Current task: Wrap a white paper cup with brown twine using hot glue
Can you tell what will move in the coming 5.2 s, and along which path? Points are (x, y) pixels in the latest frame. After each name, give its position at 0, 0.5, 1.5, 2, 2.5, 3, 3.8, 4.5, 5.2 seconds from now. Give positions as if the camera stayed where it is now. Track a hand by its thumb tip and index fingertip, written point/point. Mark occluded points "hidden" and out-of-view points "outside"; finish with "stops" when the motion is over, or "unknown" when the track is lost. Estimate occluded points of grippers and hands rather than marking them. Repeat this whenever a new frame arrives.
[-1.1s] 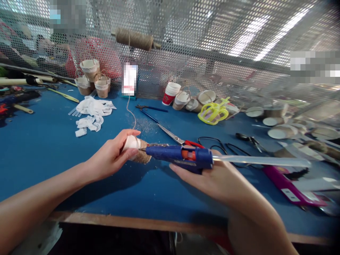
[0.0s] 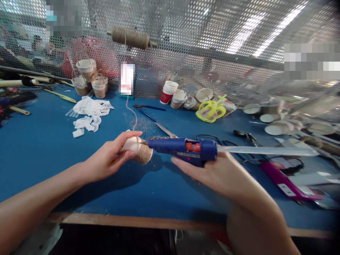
white paper cup partly wrapped in twine: (138, 149) (140, 150) (136, 149) (140, 152) (140, 151) (139, 151) (141, 149) (140, 146) (143, 156)
blue hot glue gun: (185, 149) (188, 147) (183, 154) (186, 146) (187, 146) (188, 153) (183, 130) (182, 127) (186, 132)
strand of brown twine: (131, 111) (131, 111) (131, 111) (131, 111) (131, 111) (131, 111) (131, 111) (131, 111) (141, 115)
left hand: (133, 151)/(141, 134) (133, 152)/(140, 134) (135, 148)/(139, 132) (134, 155)/(142, 136) (133, 153)/(141, 135) (132, 152)/(140, 134) (135, 153)/(139, 128) (137, 146)/(138, 124) (137, 156)/(140, 132)
right hand: (174, 156)/(177, 160) (176, 154)/(180, 159) (173, 162)/(176, 166) (173, 154)/(183, 161) (175, 156)/(185, 163) (176, 161)/(179, 163) (173, 143)/(180, 146) (181, 126)/(183, 125) (147, 133)/(147, 137)

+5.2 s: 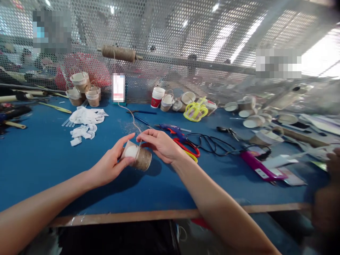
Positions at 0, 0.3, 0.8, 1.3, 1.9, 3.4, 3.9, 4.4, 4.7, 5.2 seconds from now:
white paper cup partly wrapped in twine: (138, 156) (136, 160) (137, 164) (138, 163) (138, 162) (129, 150) (129, 149) stops
strand of brown twine: (133, 120) (138, 121) (138, 122) (136, 123) (133, 123) (118, 115) stops
left hand: (133, 157)/(134, 136) (133, 156)/(134, 137) (133, 157)/(135, 139) (132, 161)/(136, 140) (131, 163)/(137, 142) (125, 142)/(130, 139) (124, 141)/(128, 135) (114, 132)/(115, 138) (122, 136)/(126, 146) (124, 140)/(129, 144)
right hand: (140, 135)/(140, 139) (142, 135)/(143, 138) (143, 136)/(143, 139) (140, 139)/(142, 143) (137, 144)/(139, 147) (130, 160)/(132, 139) (131, 158)/(131, 140) (131, 154)/(134, 138) (132, 154)/(134, 138) (170, 126)/(173, 125)

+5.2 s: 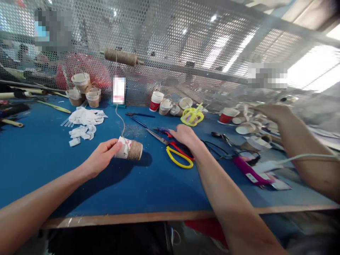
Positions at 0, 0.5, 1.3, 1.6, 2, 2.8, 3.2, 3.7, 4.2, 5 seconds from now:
blue hot glue gun: (169, 134) (172, 131) (165, 138) (162, 135) (160, 142) (163, 146) (162, 148) (165, 145) (165, 147) (168, 145)
left hand: (123, 142)/(128, 147) (124, 143)/(128, 148) (123, 144)/(121, 151) (126, 148)/(122, 155) (129, 154)/(134, 154) (125, 147)/(127, 149) (125, 147)/(128, 149) (124, 149)/(124, 153) stops
right hand: (168, 130)/(171, 129) (169, 131)/(170, 130) (156, 149)/(160, 151) (155, 147)/(159, 150) (153, 152)/(158, 156) (155, 155)/(159, 156) (155, 157)/(157, 158) (158, 152)/(160, 154) (158, 155)/(160, 155) (159, 153)/(167, 160)

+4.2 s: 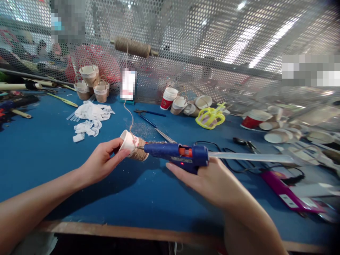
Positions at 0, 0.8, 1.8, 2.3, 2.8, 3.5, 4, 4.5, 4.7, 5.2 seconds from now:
blue hot glue gun: (178, 154) (182, 153) (188, 150) (182, 154) (175, 128) (169, 131) (166, 133) (171, 130) (179, 124) (180, 132)
right hand: (169, 162)/(170, 161) (170, 160)/(180, 169) (172, 160)/(182, 168) (169, 164)/(183, 175) (169, 138)/(172, 143) (165, 138)/(168, 142) (165, 138)/(165, 142) (173, 137)/(175, 137) (179, 133)/(182, 132) (175, 105)/(178, 102)

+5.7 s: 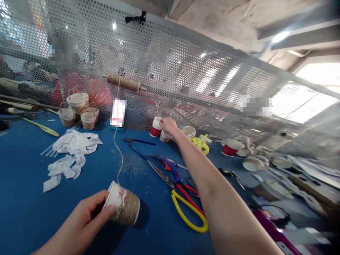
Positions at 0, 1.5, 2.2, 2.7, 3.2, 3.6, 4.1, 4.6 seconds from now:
white paper cup partly wrapped in twine: (122, 205) (122, 200) (125, 207) (129, 222) (131, 233) (129, 238) (132, 238) (132, 237)
strand of brown twine: (118, 151) (118, 151) (118, 151) (118, 151) (127, 165) (133, 167) (130, 170) (129, 173)
left hand: (119, 203)/(125, 205) (117, 202)/(120, 198) (122, 212)/(128, 197) (124, 233)/(131, 224) (125, 238)/(129, 234) (125, 230)/(129, 226) (125, 241)/(127, 238) (124, 246)/(127, 240)
right hand: (159, 124)/(160, 121) (131, 208)/(130, 186) (141, 195)/(138, 186) (133, 202)/(126, 198) (133, 209)/(136, 206) (140, 206)/(143, 206) (137, 205)/(140, 207) (134, 206)/(137, 209)

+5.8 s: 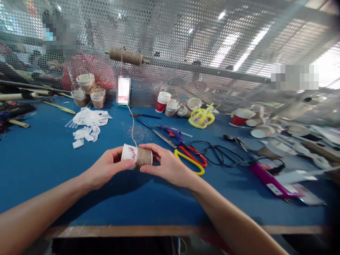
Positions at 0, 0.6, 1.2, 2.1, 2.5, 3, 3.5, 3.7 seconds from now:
blue hot glue gun: (174, 133) (174, 134) (180, 121) (164, 138) (176, 133) (171, 150) (171, 156) (171, 157)
left hand: (136, 160)/(138, 154) (135, 158)/(139, 153) (137, 162)/(140, 159) (139, 159)/(140, 161) (137, 159)/(136, 167) (134, 153)/(138, 155) (134, 152)/(139, 152) (134, 152)/(139, 152)
right hand: (140, 169)/(139, 147) (176, 129)/(178, 134) (175, 126)/(176, 129) (150, 151)/(152, 147) (164, 147)/(163, 142) (161, 160)/(168, 164) (163, 164)/(166, 166) (163, 164)/(166, 165)

